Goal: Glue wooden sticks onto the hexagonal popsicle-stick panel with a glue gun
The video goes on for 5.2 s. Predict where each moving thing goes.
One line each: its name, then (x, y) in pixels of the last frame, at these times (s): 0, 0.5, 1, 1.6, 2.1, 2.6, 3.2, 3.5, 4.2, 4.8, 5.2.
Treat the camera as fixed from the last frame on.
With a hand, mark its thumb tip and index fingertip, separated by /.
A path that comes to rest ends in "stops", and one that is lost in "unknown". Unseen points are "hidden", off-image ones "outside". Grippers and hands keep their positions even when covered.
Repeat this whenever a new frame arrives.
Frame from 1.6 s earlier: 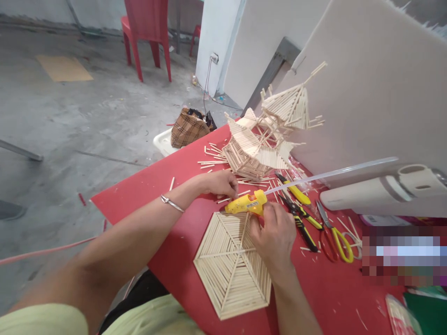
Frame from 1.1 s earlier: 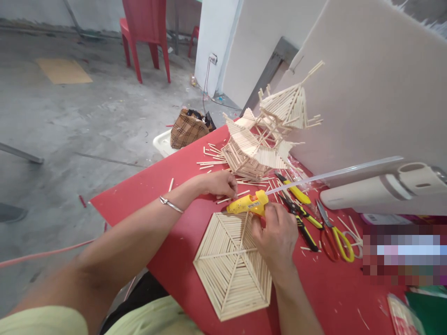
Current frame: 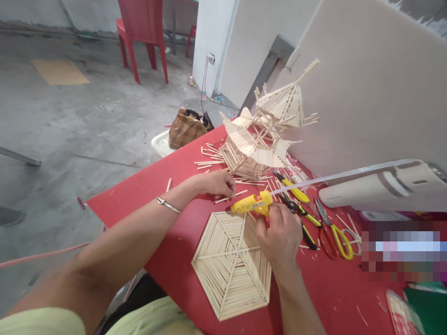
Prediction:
yellow hot glue gun: (255, 204) (260, 204) (265, 204) (271, 204) (276, 205) (279, 205) (280, 204) (277, 205) (296, 218) (316, 277) (334, 285)
thin wooden stick: (231, 196) (231, 196) (231, 196) (231, 196) (231, 196) (231, 196) (231, 196) (231, 196) (232, 197) (232, 208) (233, 209)
left hand: (234, 198)/(232, 200) (234, 199)/(232, 199) (234, 199)/(232, 200) (234, 200)/(232, 200) (235, 200)/(231, 201) (235, 200)/(231, 201) (234, 200)/(232, 201) (234, 199)/(231, 201) (236, 201)/(231, 201) (234, 209)/(226, 207) (233, 210)/(227, 207)
right hand: (265, 213)/(266, 205) (270, 214)/(270, 206) (273, 214)/(273, 207) (280, 215)/(279, 209) (286, 215)/(286, 207) (289, 215)/(289, 207) (280, 214)/(289, 210) (277, 215)/(287, 207) (288, 228)/(305, 222) (309, 281)/(330, 280) (288, 236)/(294, 227)

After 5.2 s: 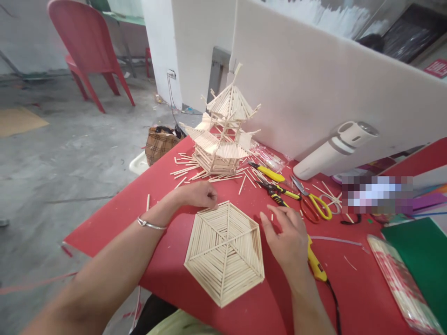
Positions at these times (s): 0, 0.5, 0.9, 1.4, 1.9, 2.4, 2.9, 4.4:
left hand: (214, 208)/(208, 206) (215, 209)/(209, 208) (215, 208)/(212, 208) (215, 207)/(212, 208) (215, 206)/(212, 208) (214, 208)/(219, 206) (214, 208)/(226, 206) (214, 208)/(223, 205)
right hand: (264, 215)/(269, 206) (255, 216)/(256, 208) (238, 216)/(230, 209) (217, 223)/(208, 211) (218, 223)/(209, 209) (235, 211)/(229, 203) (234, 205)/(231, 202) (236, 207)/(226, 202)

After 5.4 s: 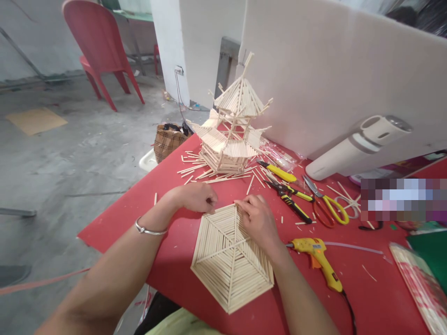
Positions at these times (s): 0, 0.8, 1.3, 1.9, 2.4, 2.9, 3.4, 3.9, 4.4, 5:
thin wooden stick: (219, 208) (220, 208) (220, 209) (221, 208) (219, 209) (219, 209) (220, 209) (219, 210) (219, 212) (221, 217)
left hand: (210, 210)/(206, 213) (203, 221)/(206, 218) (202, 220)/(206, 218) (202, 218)/(206, 219) (201, 218)/(206, 218) (202, 218)/(206, 219) (201, 219)/(206, 219) (202, 219)/(206, 219) stops

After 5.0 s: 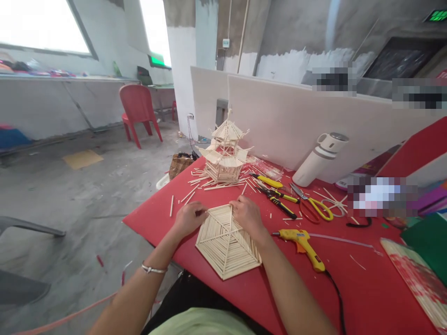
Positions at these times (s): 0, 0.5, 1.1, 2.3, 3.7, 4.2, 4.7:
yellow hot glue gun: (300, 238) (300, 238) (300, 238) (300, 238) (257, 220) (252, 223) (253, 237)
left hand: (207, 213)/(208, 214) (208, 211)/(208, 213) (209, 211)/(208, 213) (209, 211)/(208, 213) (212, 226)/(216, 230) (214, 230)/(221, 232) (214, 230)/(219, 233)
right hand: (236, 206)/(229, 204) (235, 205)/(230, 205) (235, 204)/(231, 205) (236, 205)/(230, 204) (270, 233)/(267, 220) (264, 237)/(262, 226) (260, 248)/(260, 242)

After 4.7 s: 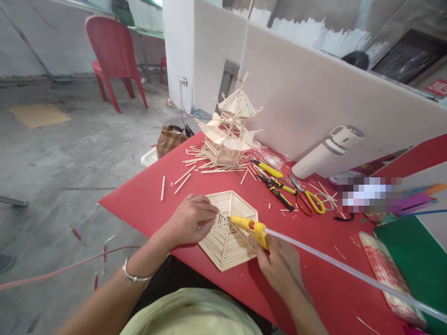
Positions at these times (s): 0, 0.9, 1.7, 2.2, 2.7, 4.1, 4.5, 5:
yellow hot glue gun: (253, 228) (255, 233) (253, 231) (254, 229) (248, 229) (236, 226) (241, 217) (242, 225)
hexagonal stick panel: (228, 224) (228, 224) (228, 224) (227, 224) (223, 223) (216, 217) (217, 217) (221, 215)
left hand: (214, 220)/(218, 224) (213, 221)/(216, 226) (218, 230)/(217, 228) (235, 276)/(230, 264) (206, 261)/(215, 260) (189, 230)/(191, 215) (188, 221)/(195, 210) (191, 208)/(200, 201)
right hand: (261, 240)/(259, 234) (262, 243)/(260, 243) (253, 241)/(255, 240) (255, 240)/(257, 243) (250, 240)/(251, 239) (241, 234)/(241, 230) (244, 227)/(244, 228) (246, 234)/(246, 231)

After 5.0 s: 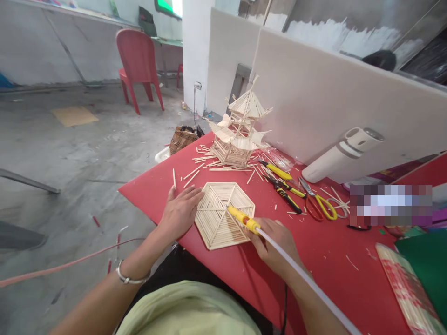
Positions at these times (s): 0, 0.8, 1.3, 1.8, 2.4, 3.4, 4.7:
yellow hot glue gun: (245, 221) (254, 205) (251, 205) (254, 205) (253, 204) (249, 202) (246, 207)
left hand: (197, 201)/(205, 196) (211, 245)/(216, 232) (206, 242)/(213, 230) (206, 242)/(213, 231) (206, 242)/(213, 230) (198, 237)/(208, 226) (189, 204)/(197, 197)
right hand: (248, 229)/(249, 227) (256, 211)/(255, 220) (254, 209)/(254, 220) (255, 209)/(256, 220) (256, 210)/(255, 219) (252, 208)/(254, 218) (249, 210)/(247, 219)

